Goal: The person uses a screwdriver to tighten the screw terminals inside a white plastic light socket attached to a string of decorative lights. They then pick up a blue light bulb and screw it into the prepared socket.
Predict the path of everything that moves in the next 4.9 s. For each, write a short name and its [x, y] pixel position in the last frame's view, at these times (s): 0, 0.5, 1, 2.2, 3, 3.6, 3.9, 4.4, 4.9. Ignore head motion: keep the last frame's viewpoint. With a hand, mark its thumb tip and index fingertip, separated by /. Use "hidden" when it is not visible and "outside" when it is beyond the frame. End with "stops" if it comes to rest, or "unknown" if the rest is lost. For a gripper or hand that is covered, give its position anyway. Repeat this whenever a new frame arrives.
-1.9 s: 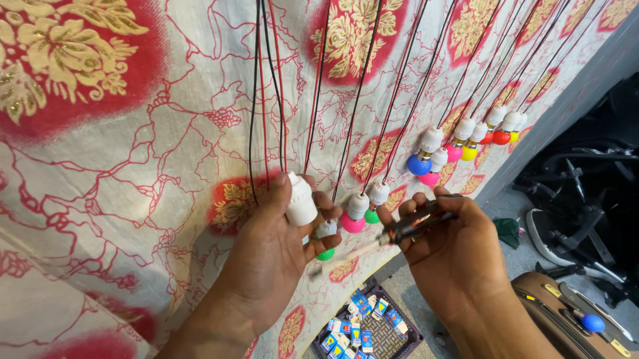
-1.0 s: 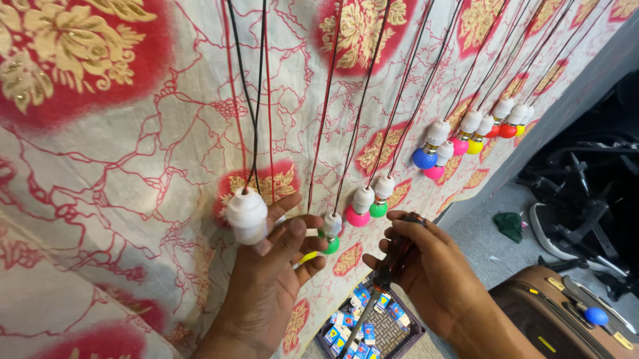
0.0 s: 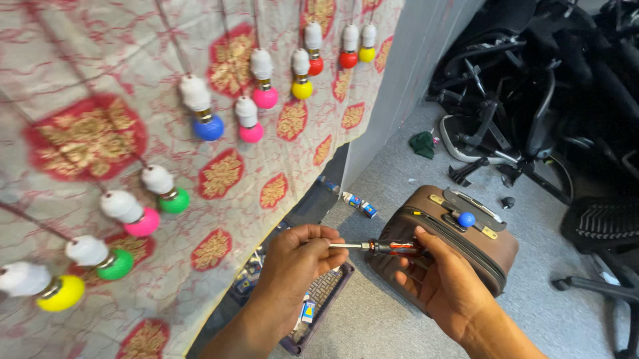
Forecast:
black and red screwdriver: [377, 246] [426, 229] [446, 221] [447, 215] [453, 226] [458, 224] hidden hidden hidden
blue light bulb: [465, 219] [465, 219] [465, 219] [444, 223] [439, 235] [446, 229] [446, 209] [383, 208] [285, 173]
left hand: [328, 241]/[336, 239] [394, 220]/[393, 219] [415, 206]/[412, 209] [444, 221]/[433, 213] [447, 233]/[436, 231] [455, 229]/[434, 215] [457, 216]/[433, 197] [365, 185]/[363, 182] [243, 159]/[250, 159]
right hand: [422, 233]/[413, 239] [461, 218]/[455, 224] [465, 235]/[457, 223] [455, 232]/[455, 231] [458, 238]/[460, 223] [458, 228]/[457, 224] [451, 197]/[432, 210] [375, 179]/[347, 192] [313, 170]/[312, 175]

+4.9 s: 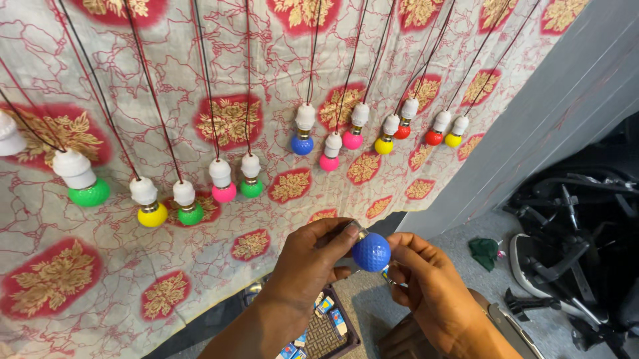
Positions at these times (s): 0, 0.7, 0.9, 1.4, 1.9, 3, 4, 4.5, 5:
blue light bulb: [369, 250] [351, 225] [351, 214] [331, 219] [285, 212] [107, 232] [148, 201] [163, 192] [151, 206]
white plastic light socket: [6, 135] [6, 135] [6, 135] [6, 135] [6, 135] outside outside outside outside
left hand: [352, 231]/[357, 230] [336, 206]/[346, 208] [336, 199]/[342, 198] [313, 209]/[319, 210] [276, 202]/[286, 200] [81, 175]/[86, 160] [80, 153]/[115, 154] [93, 166]/[125, 164] [66, 162]/[104, 163]
right hand: [398, 253]/[396, 256] [407, 218]/[411, 231] [399, 196]/[413, 226] [356, 213]/[358, 209] [328, 186]/[322, 200] [140, 219]/[139, 220] [159, 190]/[165, 184] [171, 175]/[175, 181] [159, 196]/[167, 184]

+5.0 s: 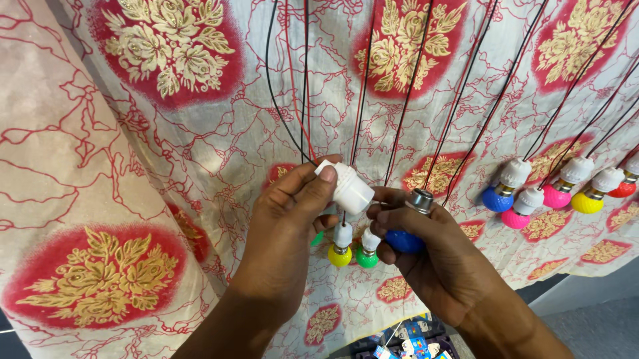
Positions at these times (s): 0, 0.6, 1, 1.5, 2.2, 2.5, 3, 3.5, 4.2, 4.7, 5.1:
blue light bulb: [408, 229] [353, 237] [331, 244] [332, 239] [324, 230] [341, 213] [351, 222] [350, 227] [361, 229] [364, 232] [375, 230]
white plastic light socket: [347, 187] [325, 196] [310, 200] [310, 197] [314, 187] [316, 173] [316, 175] [317, 179] [330, 185] [332, 186] [339, 179]
left hand: [327, 174]/[346, 176] [308, 183]/[338, 196] [287, 181]/[329, 189] [286, 179]/[317, 188] [297, 175]/[318, 195] [289, 154]/[318, 172] [294, 180]/[318, 174] [293, 185]/[317, 178] [277, 154]/[297, 167] [284, 161]/[301, 161] [291, 159]/[309, 158]
right hand: [384, 214]/[378, 199] [348, 194]/[320, 207] [323, 202]/[307, 211] [322, 190]/[310, 201] [298, 201]/[294, 203] [303, 192]/[322, 165] [332, 193]/[333, 184] [341, 178]/[328, 186] [357, 180]/[347, 181] [363, 184]/[355, 185] [370, 186]/[358, 189]

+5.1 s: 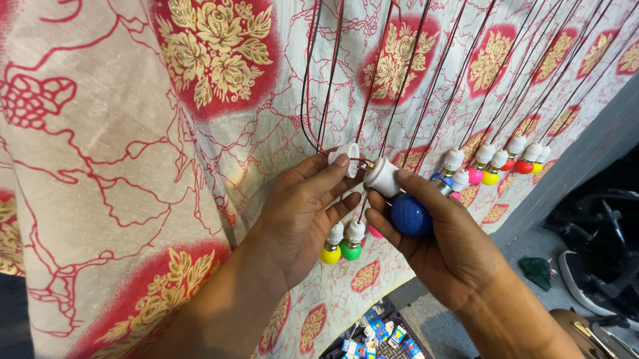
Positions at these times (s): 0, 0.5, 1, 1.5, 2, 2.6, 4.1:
blue light bulb: [415, 211] [415, 211] [415, 209] [415, 208] [416, 208] [421, 206] [463, 186]
white plastic light socket: [375, 174] [377, 173] [378, 171] [378, 170] [379, 169] [372, 164] [419, 149]
left hand: [340, 161]/[352, 158] [340, 159]/[353, 158] [337, 157]/[351, 155] [340, 157]/[352, 155] [341, 155]/[352, 153] [346, 160]/[352, 145] [415, 157]/[397, 137]
right hand: [407, 175]/[386, 180] [408, 173]/[387, 177] [410, 168]/[387, 174] [411, 166]/[389, 173] [413, 166]/[390, 170] [396, 179]/[393, 157] [446, 156]/[432, 146]

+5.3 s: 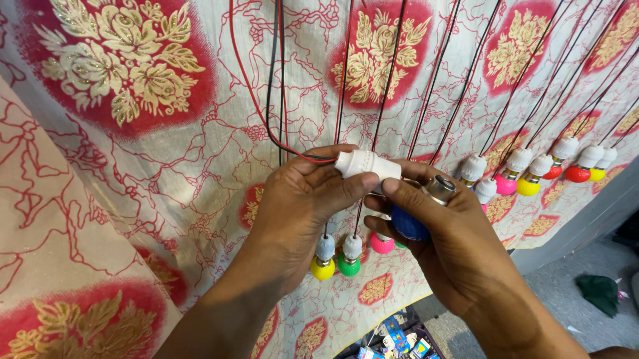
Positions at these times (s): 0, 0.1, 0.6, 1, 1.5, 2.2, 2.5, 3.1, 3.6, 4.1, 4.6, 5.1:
blue light bulb: [417, 214] [414, 212] [407, 210] [403, 218] [406, 232] [402, 223] [393, 227] [396, 231] [398, 238] [399, 241] [402, 238] [397, 232]
white plastic light socket: [368, 168] [367, 168] [356, 168] [353, 172] [360, 178] [358, 169] [354, 171] [353, 176] [355, 179] [358, 182] stops
left hand: [370, 182]/[368, 158] [368, 183]/[366, 156] [351, 179]/[355, 161] [343, 183]/[350, 166] [349, 182]/[357, 169] [347, 174]/[359, 161] [341, 175]/[355, 161] [339, 181]/[353, 169] [344, 187]/[357, 172] [347, 184]/[361, 172] [345, 180]/[361, 175] [347, 176]/[365, 180]
right hand: [397, 181]/[385, 175] [400, 173]/[381, 180] [386, 177]/[379, 177] [389, 182]/[375, 186] [389, 190]/[373, 198] [382, 190]/[378, 183] [370, 198]/[378, 177] [385, 186]/[368, 194] [375, 202]/[375, 191] [374, 206]/[378, 195] [368, 208]/[375, 192] [362, 205]/[372, 188]

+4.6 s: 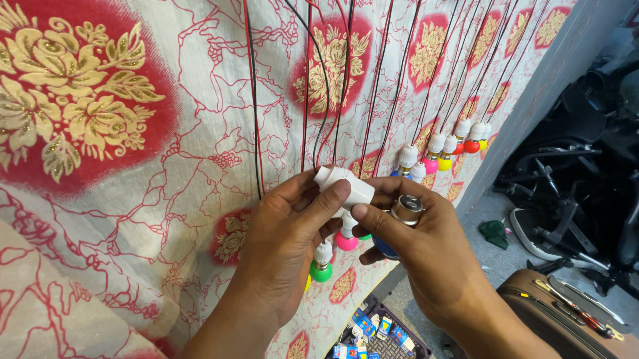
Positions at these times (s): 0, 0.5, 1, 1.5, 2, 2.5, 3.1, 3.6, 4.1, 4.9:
blue light bulb: [395, 230] [391, 226] [388, 222] [388, 223] [386, 220] [382, 227] [379, 229] [410, 186] [421, 167] [410, 167]
white plastic light socket: [344, 186] [346, 184] [347, 186] [345, 182] [345, 183] [348, 183] [345, 184] [362, 159] [366, 132] [357, 145]
left hand: [337, 187]/[345, 180] [338, 183]/[348, 184] [337, 181]/[351, 184] [334, 180]/[351, 180] [334, 177]/[348, 178] [334, 178]/[355, 184] [337, 171]/[353, 184] [337, 158]/[355, 153] [337, 142]/[353, 139] [329, 152]/[342, 144]
right hand: [360, 209]/[356, 194] [355, 208]/[353, 190] [352, 214]/[357, 190] [353, 204]/[348, 187] [352, 203]/[353, 185] [353, 198]/[346, 192] [358, 190]/[344, 196] [368, 176]/[380, 141] [368, 153]/[385, 118] [354, 166]/[374, 147]

